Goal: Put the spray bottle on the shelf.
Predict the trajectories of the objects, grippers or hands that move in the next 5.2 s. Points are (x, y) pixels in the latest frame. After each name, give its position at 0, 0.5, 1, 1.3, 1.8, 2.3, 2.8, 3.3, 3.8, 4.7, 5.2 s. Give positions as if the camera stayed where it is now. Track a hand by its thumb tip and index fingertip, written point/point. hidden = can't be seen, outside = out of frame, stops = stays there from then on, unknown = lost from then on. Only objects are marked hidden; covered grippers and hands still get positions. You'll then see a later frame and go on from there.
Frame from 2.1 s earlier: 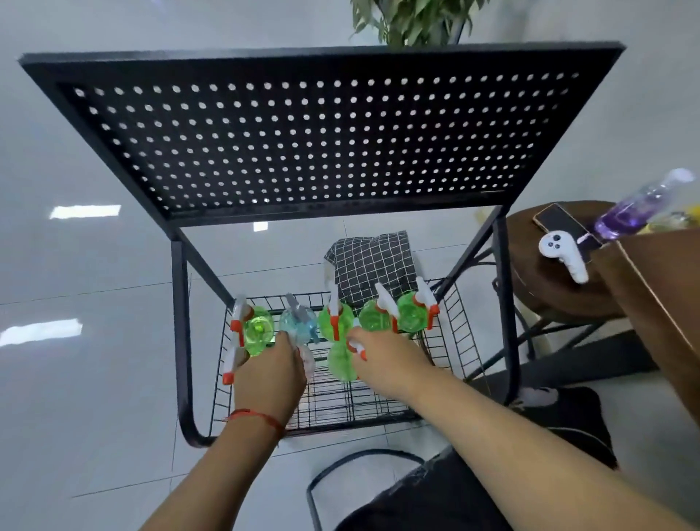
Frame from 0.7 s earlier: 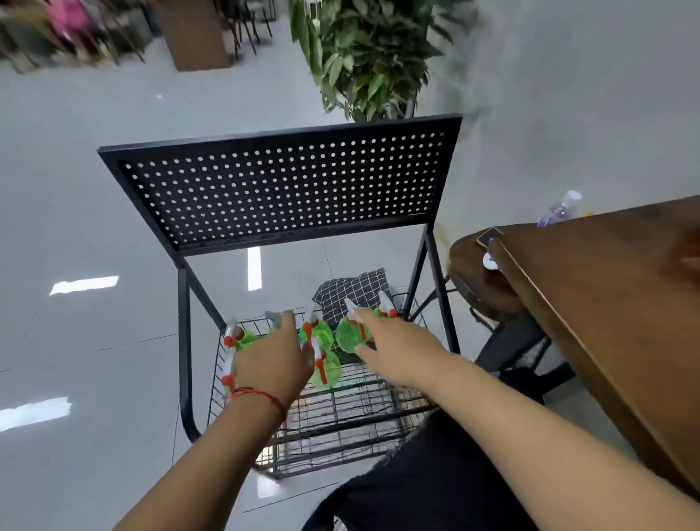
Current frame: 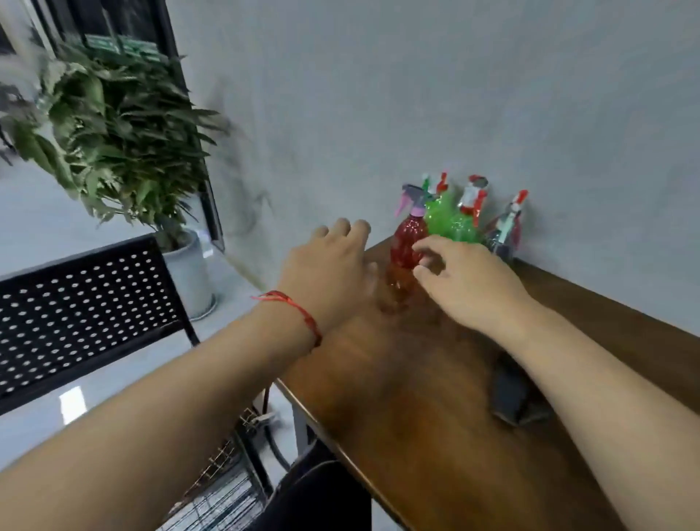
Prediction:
red spray bottle with gray head: (410, 238) (415, 234) (391, 261) (282, 310) (75, 516) (145, 507) (178, 488) (168, 494) hidden hidden hidden
teal spray bottle with gray head: (501, 239) (494, 245) (463, 275) (352, 316) (138, 477) (197, 472) (206, 461) (202, 462) hidden hidden hidden
left hand: (376, 254)/(363, 232) (417, 191)/(405, 188) (372, 242)/(368, 238) (243, 286)/(234, 294) (6, 497)/(8, 514) (116, 486)/(115, 489) (156, 487)/(143, 472) (147, 491)/(116, 468) (182, 443)/(157, 407) (444, 185)/(435, 171) (433, 186)/(418, 199)
right hand: (415, 265)/(409, 245) (506, 197)/(514, 197) (498, 241)/(486, 239) (383, 270)/(366, 264) (147, 416)/(130, 409) (194, 450)/(185, 434) (208, 448)/(197, 436) (204, 459)/(181, 427) (216, 435)/(206, 390) (493, 203)/(494, 185) (484, 204)/(492, 195)

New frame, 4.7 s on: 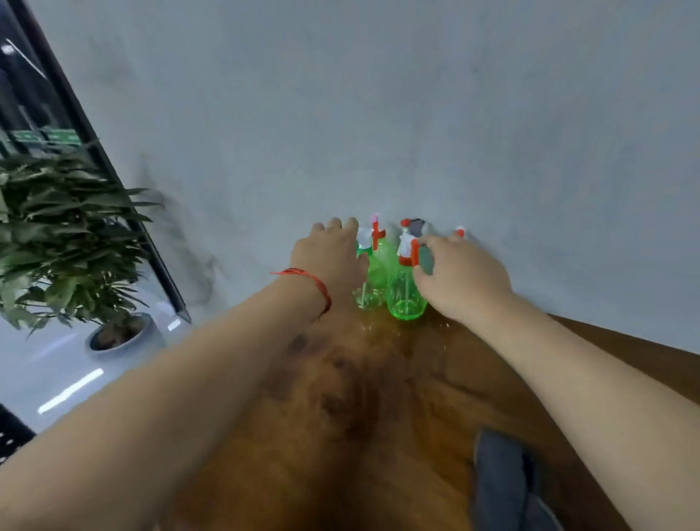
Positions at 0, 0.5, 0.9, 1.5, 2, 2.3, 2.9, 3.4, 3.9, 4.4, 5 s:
light green spray bottle with green collar: (370, 284) (369, 285) (298, 368) outside outside outside outside outside outside outside outside
green spray bottle with red collar: (407, 290) (404, 293) (393, 385) outside outside outside outside outside outside stops
left hand: (363, 249)/(352, 233) (356, 249)/(344, 263) (246, 341)/(225, 360) outside outside outside outside outside outside outside (356, 282)/(344, 255)
right hand: (420, 264)/(418, 239) (416, 259)/(424, 244) (381, 342)/(385, 347) outside outside outside outside outside outside outside (437, 279)/(433, 258)

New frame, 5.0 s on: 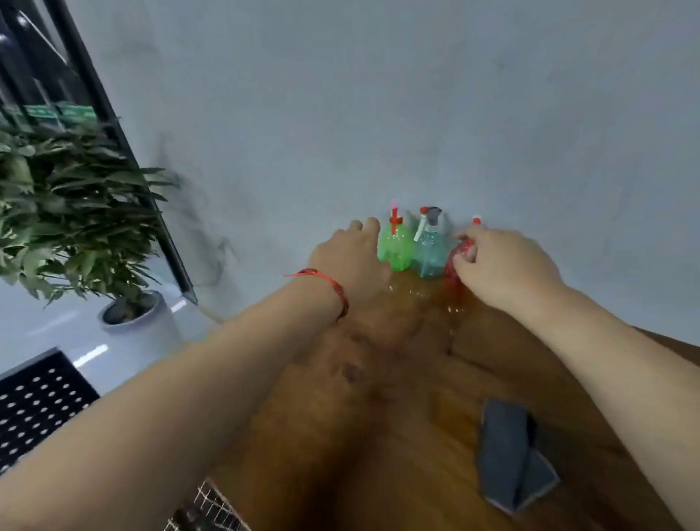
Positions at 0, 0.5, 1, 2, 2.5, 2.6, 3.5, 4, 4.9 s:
green spray bottle with pink nozzle: (396, 245) (399, 247) (374, 283) outside outside outside outside hidden hidden
red spray bottle with white head: (462, 257) (466, 264) (464, 299) outside outside outside outside hidden hidden
left hand: (385, 257)/(373, 234) (394, 210)/(388, 201) (350, 269)/(346, 260) outside outside outside outside outside (383, 303)/(375, 277)
right hand: (459, 257)/(456, 239) (482, 226)/(486, 220) (483, 292)/(478, 281) outside outside outside outside outside (430, 242)/(425, 221)

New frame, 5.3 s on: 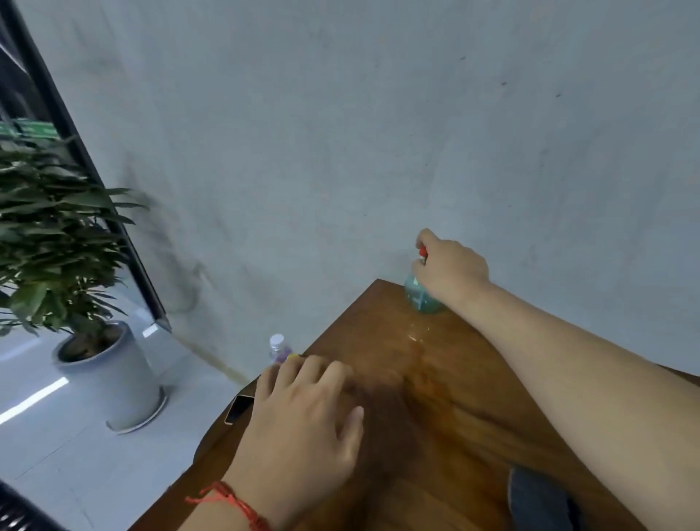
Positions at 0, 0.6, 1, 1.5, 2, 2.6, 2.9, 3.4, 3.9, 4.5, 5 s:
teal spray bottle with red nozzle: (422, 289) outside hidden hidden hidden outside outside outside stops
left hand: (358, 409)/(353, 392) outside unknown
right hand: (423, 258)/(422, 253) outside unknown

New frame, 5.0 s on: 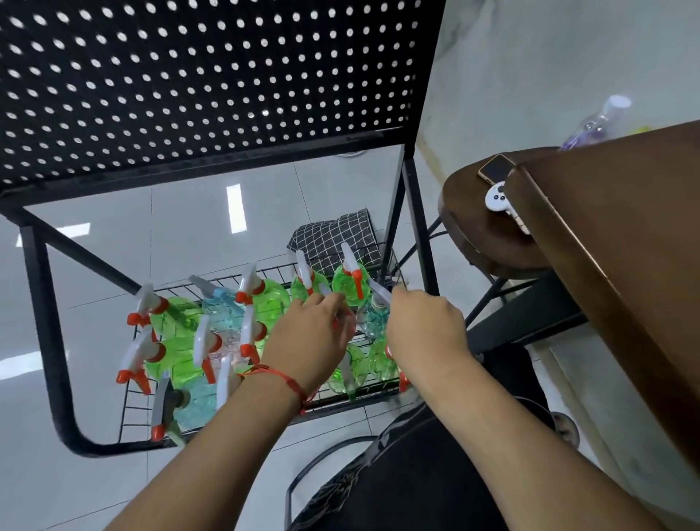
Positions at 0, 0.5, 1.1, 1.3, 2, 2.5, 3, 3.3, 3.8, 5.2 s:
green spray bottle with red collar: (308, 287) (308, 287) (308, 287) (317, 285) (313, 291) (282, 286) stops
left hand: (350, 314)/(344, 308) (340, 317)/(343, 295) (314, 265)/(305, 250) (326, 268)/(313, 254) (312, 274)/(305, 249) (214, 382)/(219, 336) (243, 388)/(241, 338) (244, 384)/(253, 332) (221, 429)/(224, 379) (220, 426)/(228, 383)
right hand: (411, 309)/(406, 299) (394, 294)/(390, 287) (380, 262)/(361, 232) (374, 273)/(347, 256) (360, 282)/(346, 253) (282, 389)/(256, 348) (279, 411)/(274, 359) (274, 408)/(273, 356) (232, 298)/(231, 275) (228, 305)/(237, 284)

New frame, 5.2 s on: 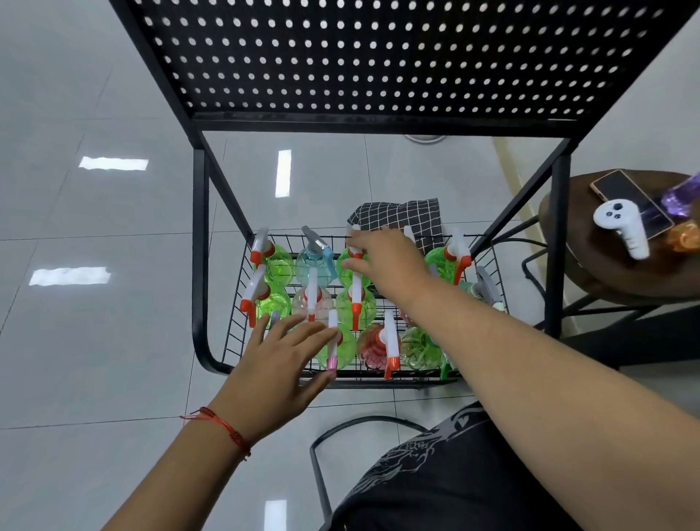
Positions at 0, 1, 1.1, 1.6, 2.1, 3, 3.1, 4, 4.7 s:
teal spray bottle with red nozzle: (291, 339) (291, 339) (291, 339) (291, 339) (291, 339) (287, 348) (286, 348) (277, 362) (277, 362)
green spray bottle with red collar: (268, 301) (268, 301) (268, 301) (268, 301) (268, 301) (255, 308) (255, 307) hidden (249, 295)
green spray bottle with red collar: (273, 262) (273, 262) (273, 262) (273, 262) (273, 262) (273, 262) (273, 262) (270, 260) (262, 270)
left hand: (333, 371)/(335, 335) (306, 326)/(318, 295) (304, 328)/(317, 296) (308, 323)/(320, 292) (263, 365)/(264, 325) (281, 363)/(281, 332) (285, 362)/(283, 329) (281, 267)/(262, 226) (285, 334)/(293, 298)
right hand: (344, 263)/(350, 245) (327, 254)/(311, 241) (337, 246)/(313, 242) (318, 252)/(309, 244) (323, 274)/(292, 261) (244, 306)/(252, 293) (246, 305)/(252, 290) (341, 275)/(323, 257) (378, 323)/(362, 304)

